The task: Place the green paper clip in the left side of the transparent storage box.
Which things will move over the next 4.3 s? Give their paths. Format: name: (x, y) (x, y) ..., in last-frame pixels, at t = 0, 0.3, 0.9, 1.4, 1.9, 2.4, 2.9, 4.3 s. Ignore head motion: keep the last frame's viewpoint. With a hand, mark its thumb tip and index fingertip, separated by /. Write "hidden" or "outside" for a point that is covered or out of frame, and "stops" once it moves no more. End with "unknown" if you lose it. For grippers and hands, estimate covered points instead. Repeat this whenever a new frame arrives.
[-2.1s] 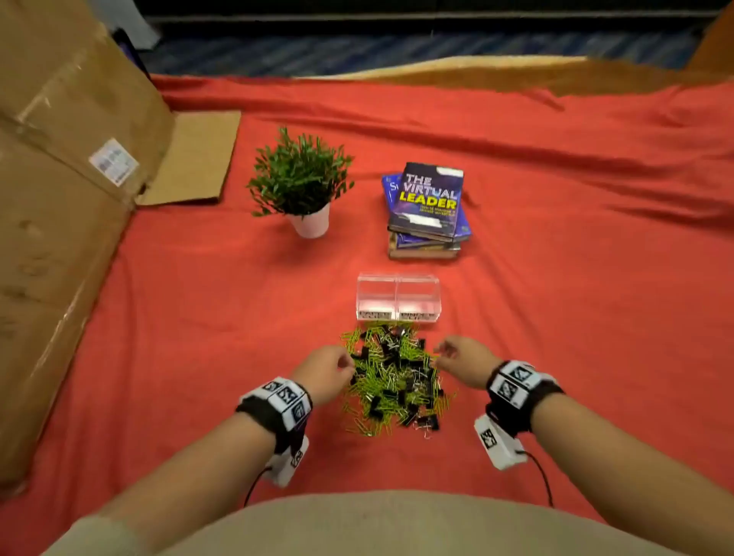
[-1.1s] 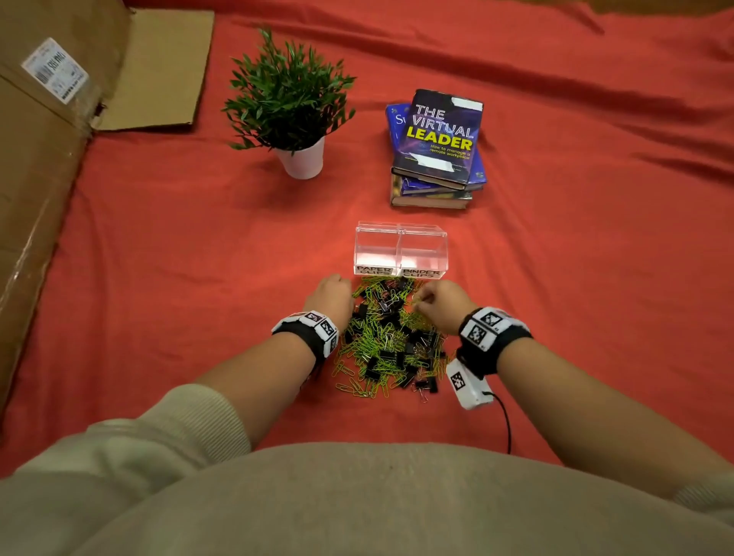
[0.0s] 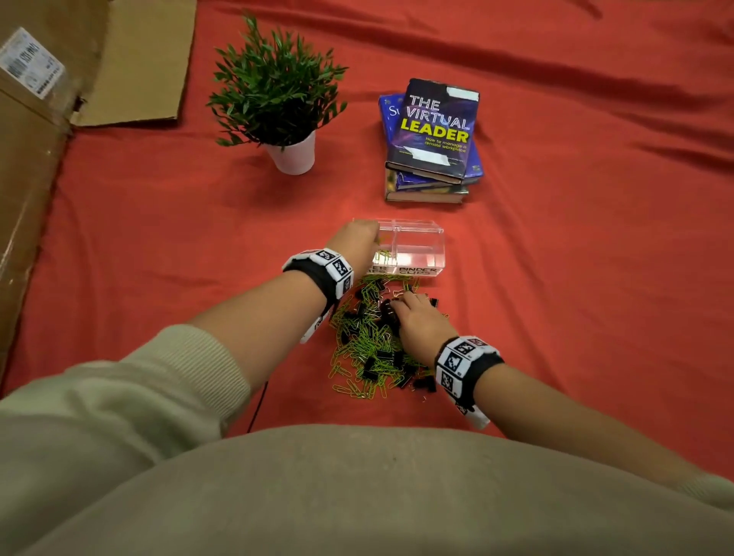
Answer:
left hand: (370, 243)/(374, 239) (375, 284)/(378, 280) (378, 293)/(376, 277) (366, 300)/(379, 282) (364, 295)/(365, 295) (362, 258)/(365, 261) (369, 236)/(373, 234) (342, 318)/(348, 308)
right hand: (407, 326)/(393, 301) (411, 309)/(395, 286) (403, 300)/(391, 274) (402, 303)/(398, 297) (391, 254)/(389, 258) (385, 305)/(381, 293) (404, 297)/(397, 293) (392, 302)/(386, 292)

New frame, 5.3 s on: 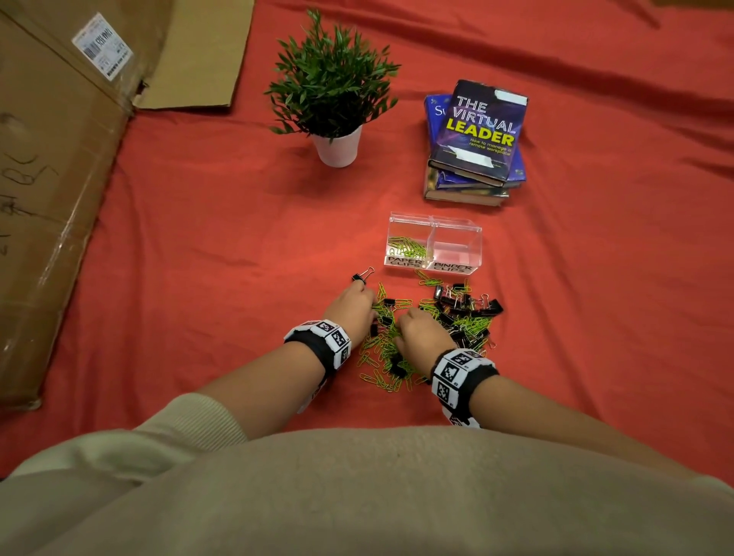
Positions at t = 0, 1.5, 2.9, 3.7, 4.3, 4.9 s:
left hand: (376, 309)/(372, 299) (412, 242)/(411, 231) (370, 299)/(378, 291) (405, 235)/(415, 231) (386, 316)/(384, 293) (379, 316)/(378, 311)
right hand: (395, 337)/(401, 324) (442, 308)/(429, 280) (421, 229)/(425, 232) (414, 308)/(414, 300) (415, 300)/(417, 301) (410, 271)/(406, 263)

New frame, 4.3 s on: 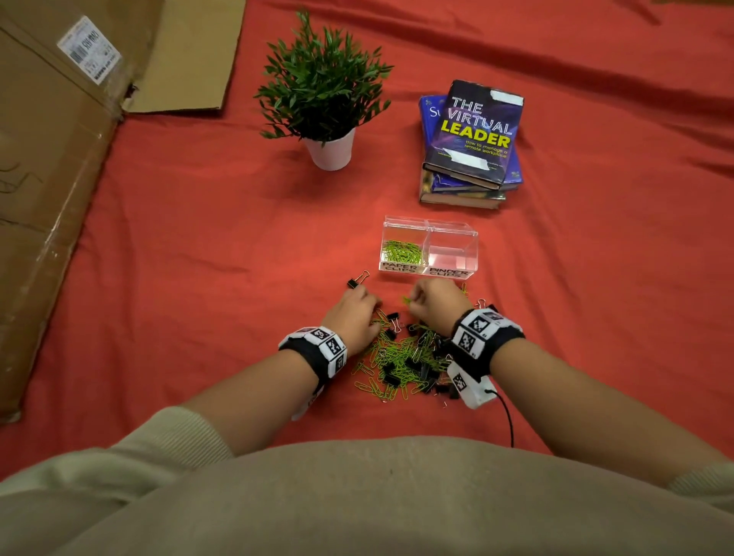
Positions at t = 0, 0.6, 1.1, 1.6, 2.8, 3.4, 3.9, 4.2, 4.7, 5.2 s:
small bunch of green paper clips: hidden hidden hidden hidden hidden hidden hidden (366, 351) (387, 326) (410, 242)
left hand: (380, 323)/(378, 299) (374, 322)/(373, 318) (368, 315)/(372, 311) (365, 294)/(367, 295) (367, 328)/(362, 322) (361, 318)/(365, 308) (356, 345)/(362, 308) (361, 357)/(366, 319) (361, 341)/(357, 336) (368, 314)/(364, 313)
right hand: (410, 307)/(412, 307) (404, 278)/(401, 269) (406, 327)/(400, 324) (395, 349)/(392, 342) (407, 248)/(408, 241) (406, 318)/(402, 311) (359, 361)/(371, 321) (370, 358)/(375, 343) (389, 333)/(388, 331) (413, 248)/(410, 245)

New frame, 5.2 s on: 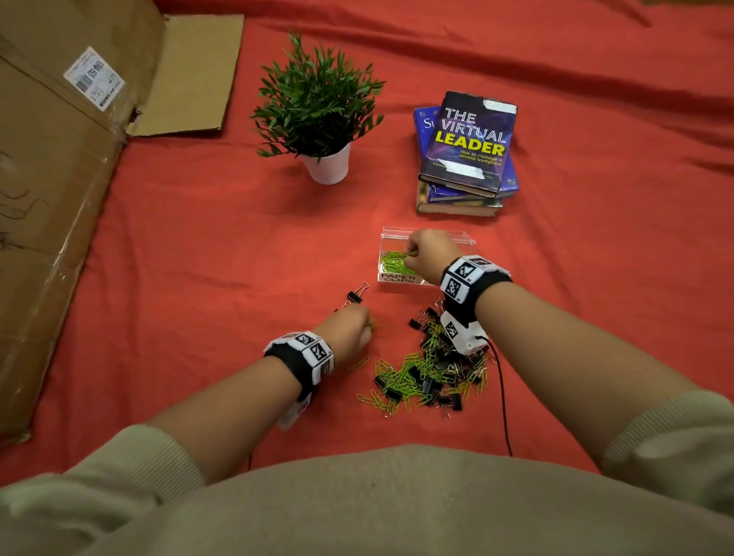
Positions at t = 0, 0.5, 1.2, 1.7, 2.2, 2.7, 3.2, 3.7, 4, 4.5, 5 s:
small bunch of green paper clips: hidden hidden hidden hidden hidden (414, 327) (411, 238) hidden hidden hidden hidden
left hand: (368, 326)/(364, 325) (398, 254)/(400, 251) (368, 365)/(341, 364) (387, 376)/(373, 355) (381, 380)/(376, 368) (376, 375)/(376, 362) (376, 364)/(377, 354) (396, 255)/(396, 248) (392, 271)/(400, 258) (391, 348)/(400, 336) (380, 348)/(382, 341)
right hand: (410, 259)/(408, 256) (408, 334)/(404, 331) (410, 331)/(417, 333) (405, 380)/(397, 353) (401, 373)/(407, 364) (412, 329)/(413, 332) (412, 241)/(413, 251) (420, 302)/(411, 300) (402, 357)/(409, 342) (402, 368)/(404, 352) (416, 301)/(415, 305)

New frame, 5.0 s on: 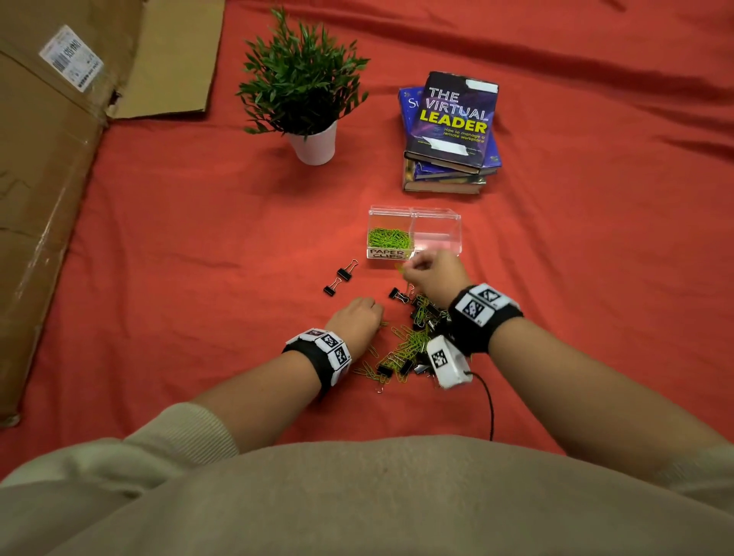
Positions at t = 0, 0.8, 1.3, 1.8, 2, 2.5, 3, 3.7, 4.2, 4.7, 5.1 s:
black binder clip: (384, 371) (384, 371) (384, 371) (384, 371) (384, 371) (383, 361) (363, 309) stops
left hand: (371, 321)/(373, 315) (382, 239)/(388, 238) (386, 261)/(396, 257) (374, 351)/(372, 344) (369, 348)/(373, 344) (386, 363)/(377, 347) (365, 311)/(359, 299) (379, 360)/(372, 345) (368, 334)/(364, 333) (387, 233)/(383, 227) (387, 237)/(387, 231)
right hand: (404, 272)/(404, 276) (415, 308)/(410, 310) (406, 331)/(405, 326) (429, 301)/(415, 304) (424, 310)/(416, 316) (412, 350)/(407, 339) (410, 310)/(414, 315) (399, 336)/(394, 334) (390, 371)/(388, 352) (398, 313)/(404, 311) (405, 233)/(413, 229)

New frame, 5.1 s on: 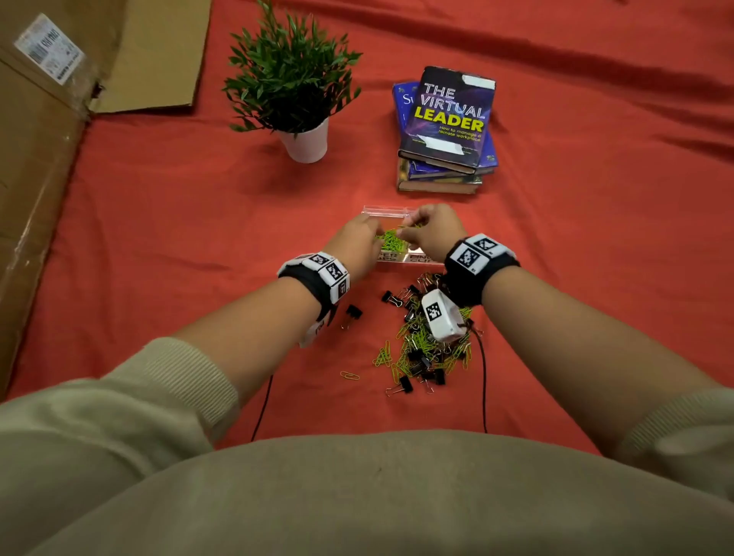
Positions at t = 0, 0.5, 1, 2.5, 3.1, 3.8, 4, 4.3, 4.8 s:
small bunch of green paper clips: hidden hidden hidden hidden hidden (450, 306) (443, 284) (405, 225) hidden
left hand: (380, 240)/(380, 233) (353, 380)/(356, 373) (351, 372)/(351, 367) (397, 333)/(389, 334) (386, 326)/(395, 323) (418, 341)/(398, 331) (405, 337)/(397, 339) (391, 322)/(385, 326) (375, 234)/(375, 234)
right hand: (398, 236)/(406, 232) (388, 251)/(384, 241) (389, 364)/(381, 353) (470, 315)/(458, 307) (454, 321)/(452, 316) (453, 314)/(444, 308) (447, 291)/(439, 284) (408, 228)/(401, 226) (417, 269)/(405, 267)

